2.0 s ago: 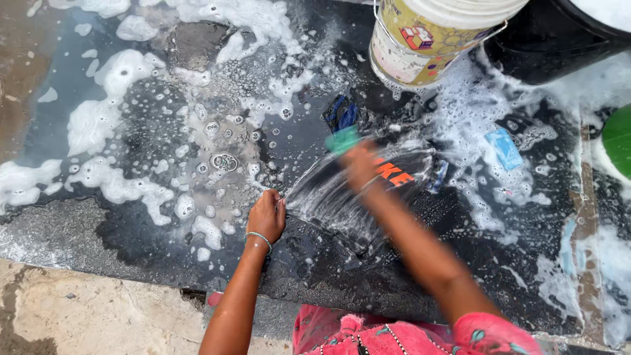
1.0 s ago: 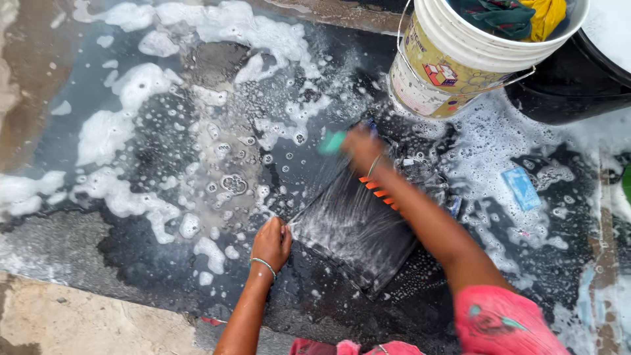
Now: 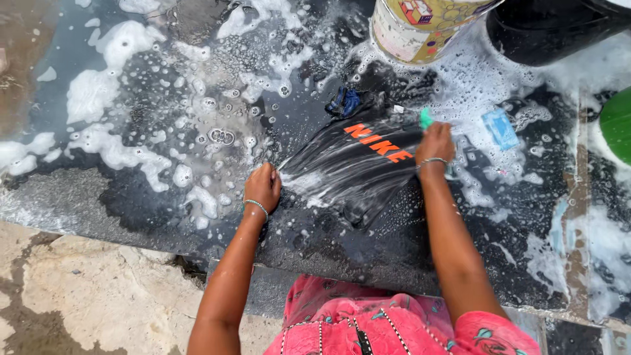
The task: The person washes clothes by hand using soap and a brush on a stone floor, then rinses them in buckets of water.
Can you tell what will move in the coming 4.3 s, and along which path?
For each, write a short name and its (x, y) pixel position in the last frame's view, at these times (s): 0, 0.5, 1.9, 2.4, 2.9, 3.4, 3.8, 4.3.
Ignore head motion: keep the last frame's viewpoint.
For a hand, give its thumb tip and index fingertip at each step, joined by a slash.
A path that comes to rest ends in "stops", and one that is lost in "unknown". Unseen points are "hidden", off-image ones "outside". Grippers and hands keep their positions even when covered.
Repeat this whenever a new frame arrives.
black Nike shorts with blue trim: (355, 163) (357, 165) (340, 127) (349, 123) (353, 115) (352, 122) (344, 122) (347, 125)
green scrubber: (426, 119) (429, 124) (408, 125) (340, 126) (278, 173) (276, 108) (359, 102) (447, 127)
left hand: (278, 173)/(271, 174) (279, 171)/(275, 168) (313, 200)/(312, 196) (312, 198)/(308, 195) (313, 194)/(308, 190) (314, 194)/(311, 190) (309, 194)/(305, 192) (303, 200)/(298, 196)
right hand: (416, 125)/(413, 134) (431, 127)/(430, 119) (401, 145)/(408, 140) (338, 154)/(338, 157) (311, 143)/(309, 144) (303, 105)/(295, 106) (378, 121)/(376, 123) (446, 136)/(442, 144)

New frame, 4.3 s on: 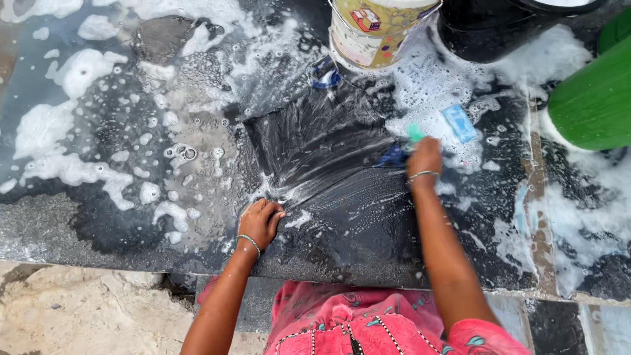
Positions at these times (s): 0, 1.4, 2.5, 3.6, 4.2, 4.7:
black Nike shorts with blue trim: (320, 138) (296, 165) (309, 174) (342, 162) (327, 136) (330, 107)
green scrubber: (415, 133) (269, 104) (447, 151) (455, 172) stops
left hand: (283, 214)/(278, 211) (277, 215)/(269, 209) (309, 203)/(287, 185) (349, 162)/(362, 161) (346, 147)/(347, 154) (334, 115)/(326, 104)
right hand: (417, 142)/(414, 150) (285, 116)/(281, 117) (435, 167)/(444, 155) (363, 140)/(344, 117) (300, 109)/(295, 104) (338, 62)/(333, 78)

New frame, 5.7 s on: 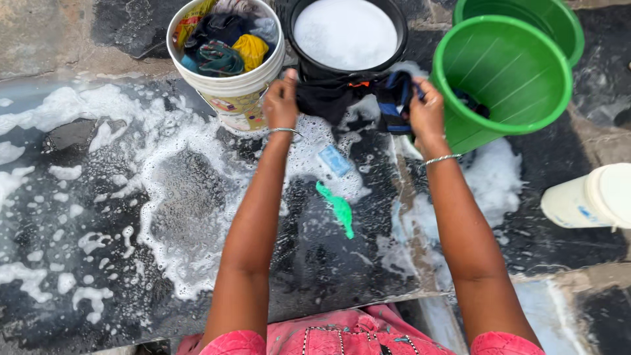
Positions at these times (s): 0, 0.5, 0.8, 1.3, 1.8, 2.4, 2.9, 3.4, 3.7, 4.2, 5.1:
black Nike shorts with blue trim: (353, 99) outside (360, 33) (351, 52) (342, 29) (345, 8) (342, 57) (360, 10) outside (337, 20) (359, 5)
left hand: (295, 76)/(292, 95) (360, 19)/outside (346, 45)/(342, 40) (334, 63)/(334, 53) (329, 14)/(331, 6) outside (335, 55)/(333, 55) outside (322, 15)/(340, 27) (337, 21)/(352, 22) (373, 32)/(363, 40)
right hand: (408, 90)/(404, 78) outside (363, 23)/(374, 21) (367, 28)/(382, 25) (360, 58)/(361, 30) outside (341, 58)/(350, 58) (350, 2)/outside outside (360, 36)/(351, 25) outside

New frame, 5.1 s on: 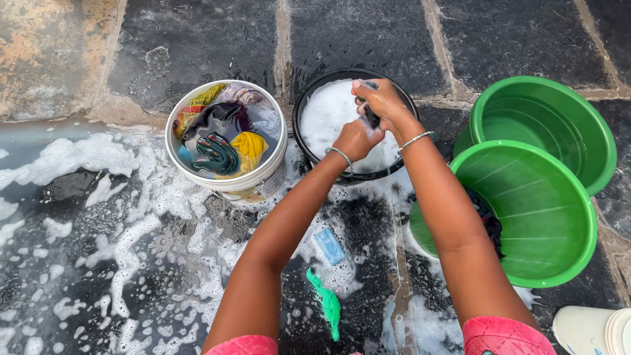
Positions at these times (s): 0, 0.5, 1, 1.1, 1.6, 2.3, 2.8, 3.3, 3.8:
black Nike shorts with blue trim: (370, 110) (375, 118) (368, 128) (364, 130) (235, 128) stops
green plastic bucket with dark clothes: (515, 214) (515, 214) (515, 214) (515, 214) (515, 214) (499, 218) (462, 242) (468, 250) (459, 240)
left hand: (384, 130)/(373, 134) (374, 129)/(377, 133) (374, 145)/(365, 145) (361, 142)/(356, 142) (259, 143)/(241, 106) (354, 172)/(355, 167) (436, 265)/(480, 247) (453, 216)/(451, 197) (477, 240)/(492, 219)
right hand: (353, 83)/(355, 94) (380, 97)/(382, 85) (352, 89)/(354, 102) (351, 87)/(353, 104) (269, 121)/(271, 112) (424, 248)/(427, 239) (398, 285)/(401, 279) (412, 300)/(410, 271) (392, 289)/(402, 271)

